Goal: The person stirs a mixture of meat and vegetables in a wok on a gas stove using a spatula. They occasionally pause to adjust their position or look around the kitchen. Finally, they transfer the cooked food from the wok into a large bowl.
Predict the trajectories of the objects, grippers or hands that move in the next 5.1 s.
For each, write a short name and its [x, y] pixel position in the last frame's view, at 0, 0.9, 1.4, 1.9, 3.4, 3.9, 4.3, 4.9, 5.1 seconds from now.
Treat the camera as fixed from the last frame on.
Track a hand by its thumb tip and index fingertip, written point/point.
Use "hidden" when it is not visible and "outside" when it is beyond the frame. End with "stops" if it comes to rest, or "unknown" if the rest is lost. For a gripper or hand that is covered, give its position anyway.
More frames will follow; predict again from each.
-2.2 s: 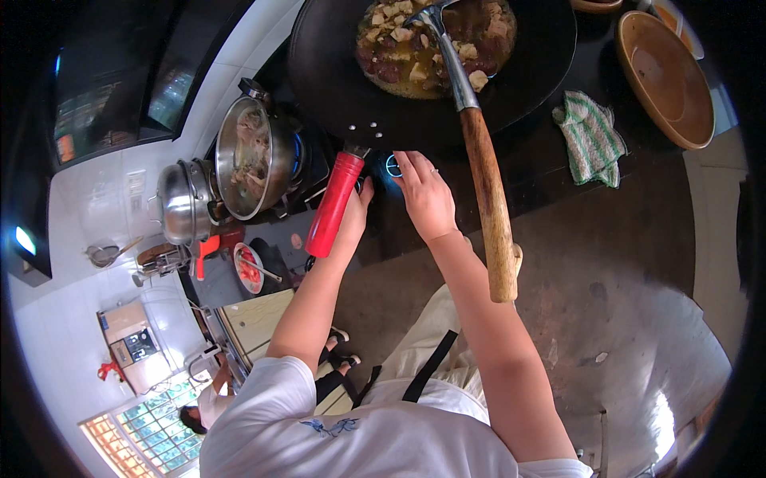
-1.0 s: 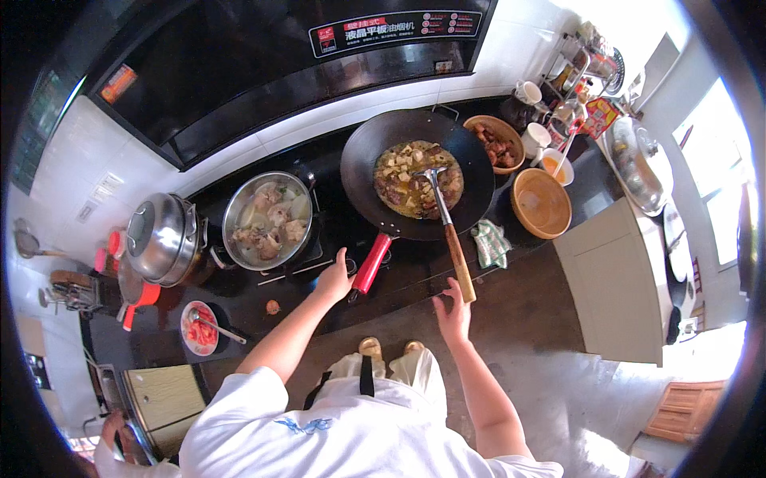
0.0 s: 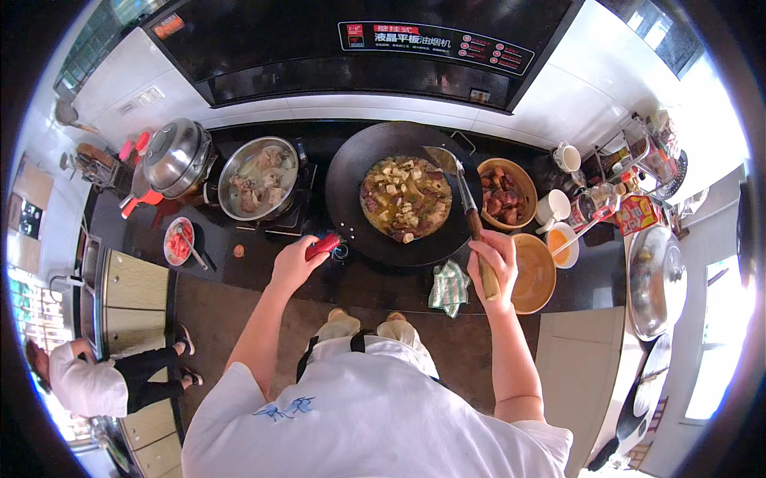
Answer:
metal spatula with wooden handle: [472, 212] [470, 206] [413, 254] [424, 275] [407, 261] [395, 283] [403, 258] [422, 248] [424, 264]
right hand: [475, 250]/[474, 243] [498, 204]/[492, 205] [429, 299]/[420, 290] [455, 329]/[444, 320] [424, 318]/[412, 304] [410, 339]/[399, 326] [413, 308]/[400, 293] [431, 304]/[421, 291] [434, 322]/[422, 309]

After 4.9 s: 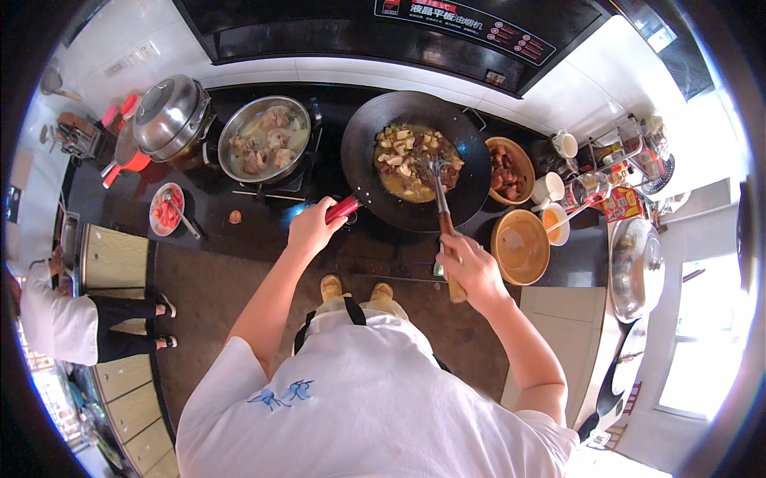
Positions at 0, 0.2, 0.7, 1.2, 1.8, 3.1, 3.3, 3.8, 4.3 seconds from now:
metal spatula with wooden handle: [444, 215] [449, 230] [432, 218] [449, 220] [430, 188] [423, 202] stops
left hand: [345, 219]/[333, 208] [344, 220]/[332, 209] [345, 219]/[333, 208] [345, 220]/[333, 209] [347, 220]/[334, 208] [377, 258]/[371, 231] [356, 262]/[303, 212] [309, 330]/[326, 331] [266, 404]/[252, 408]
right hand: [450, 270]/[443, 257] [456, 287]/[447, 273] [435, 274]/[427, 263] [450, 276]/[444, 264] [428, 233]/[421, 221] [415, 256]/[415, 237] [407, 291]/[418, 212] [378, 319]/[370, 335] [324, 380]/[298, 372]

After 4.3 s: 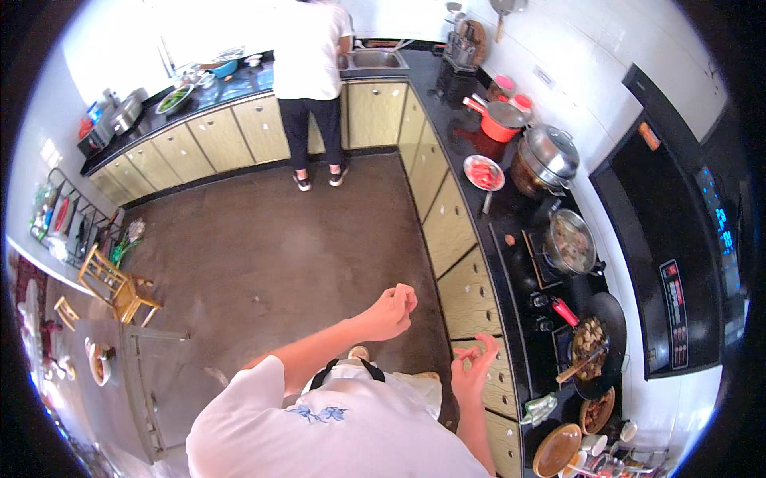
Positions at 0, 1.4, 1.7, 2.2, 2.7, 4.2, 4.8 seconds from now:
metal spatula with wooden handle: [582, 363] [582, 363] [582, 363] [582, 363] [582, 363] [585, 368] [588, 378]
left hand: [404, 313]/[407, 301] [414, 311]/[417, 280] [447, 311]/[449, 278] [506, 326]/[526, 313] [527, 321]/[558, 294] [547, 321]/[560, 316] [546, 320]/[559, 316]
right hand: [460, 359]/[476, 335] [451, 333]/[476, 304] [484, 331]/[508, 302] [528, 373]/[530, 357] [549, 384]/[576, 372] [558, 399]/[573, 394] [560, 404]/[572, 402]

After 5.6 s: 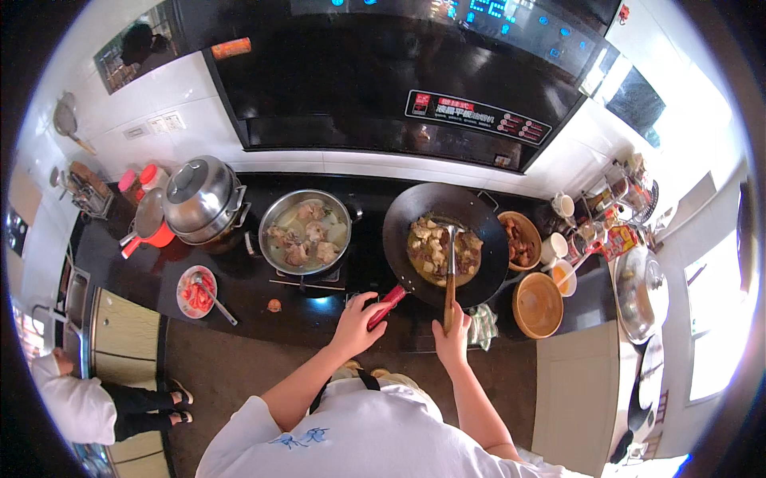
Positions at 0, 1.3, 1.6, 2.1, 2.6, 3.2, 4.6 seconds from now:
left hand: [384, 326]/[388, 305] [377, 365]/[365, 350] [358, 371]/[365, 354] [361, 380]/[342, 352] [349, 406]/[329, 379] [333, 411]/[345, 392] [301, 405]/[275, 378]
right hand: [435, 323]/[455, 300] [448, 327]/[467, 293] [448, 320]/[448, 297] [438, 311]/[447, 289] [412, 322]/[420, 289] [371, 382]/[341, 366] [321, 396]/[309, 365]

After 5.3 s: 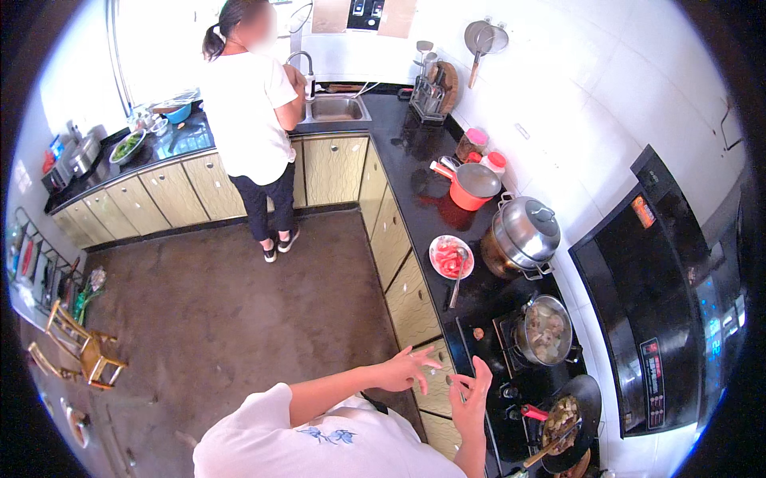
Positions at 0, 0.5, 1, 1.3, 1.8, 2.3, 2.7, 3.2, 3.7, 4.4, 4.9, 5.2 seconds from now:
left hand: [405, 380]/[425, 390] [422, 386]/[442, 386] [435, 398]/[445, 412] [461, 396]/[483, 373] [466, 396]/[485, 366] [481, 407]/[502, 369] [508, 434]/[539, 399] [499, 437]/[518, 446] [485, 432]/[504, 431] [460, 413]/[483, 415] [452, 410]/[476, 410] [459, 421]/[494, 391]
right hand: [453, 388]/[475, 359] [470, 402]/[463, 383] [501, 417]/[514, 384] [499, 422]/[543, 386] [496, 422]/[516, 395] [512, 436]/[554, 417] [534, 461]/[571, 452] [519, 470]/[524, 454] [512, 455]/[511, 450] [531, 446]/[535, 443] [516, 458]/[531, 444] [515, 448]/[557, 443]

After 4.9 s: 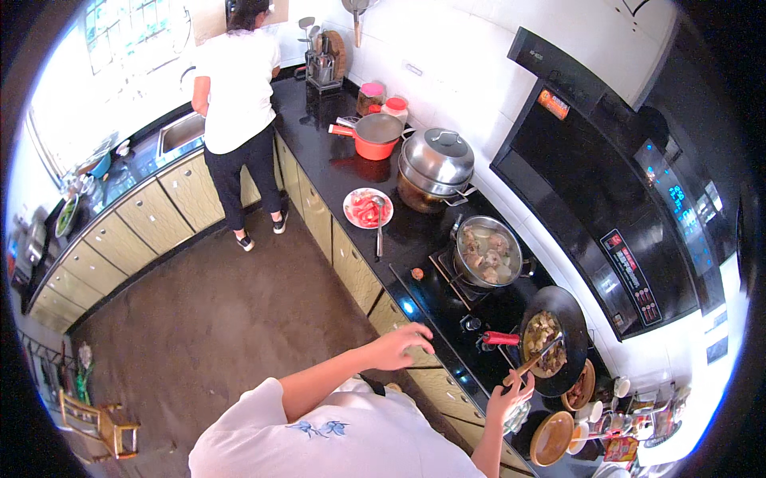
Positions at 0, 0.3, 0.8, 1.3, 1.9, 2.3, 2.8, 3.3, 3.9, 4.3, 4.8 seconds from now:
left hand: [407, 358]/[431, 351] [420, 367]/[443, 326] [452, 372]/[462, 317] [464, 383]/[485, 369] [470, 376]/[479, 348] [463, 375]/[470, 344] [449, 362]/[451, 357] [446, 350]/[451, 321] [432, 356]/[446, 327] [425, 356]/[437, 347] [430, 352]/[438, 335]
right hand: [505, 391]/[514, 372] [494, 382]/[538, 366] [497, 378]/[531, 358] [504, 392]/[515, 366] [521, 386]/[544, 373] [513, 379]/[542, 363] [512, 367]/[522, 357] [484, 352]/[527, 323] [480, 364]/[482, 339] [464, 364]/[457, 343] [456, 372]/[477, 328]

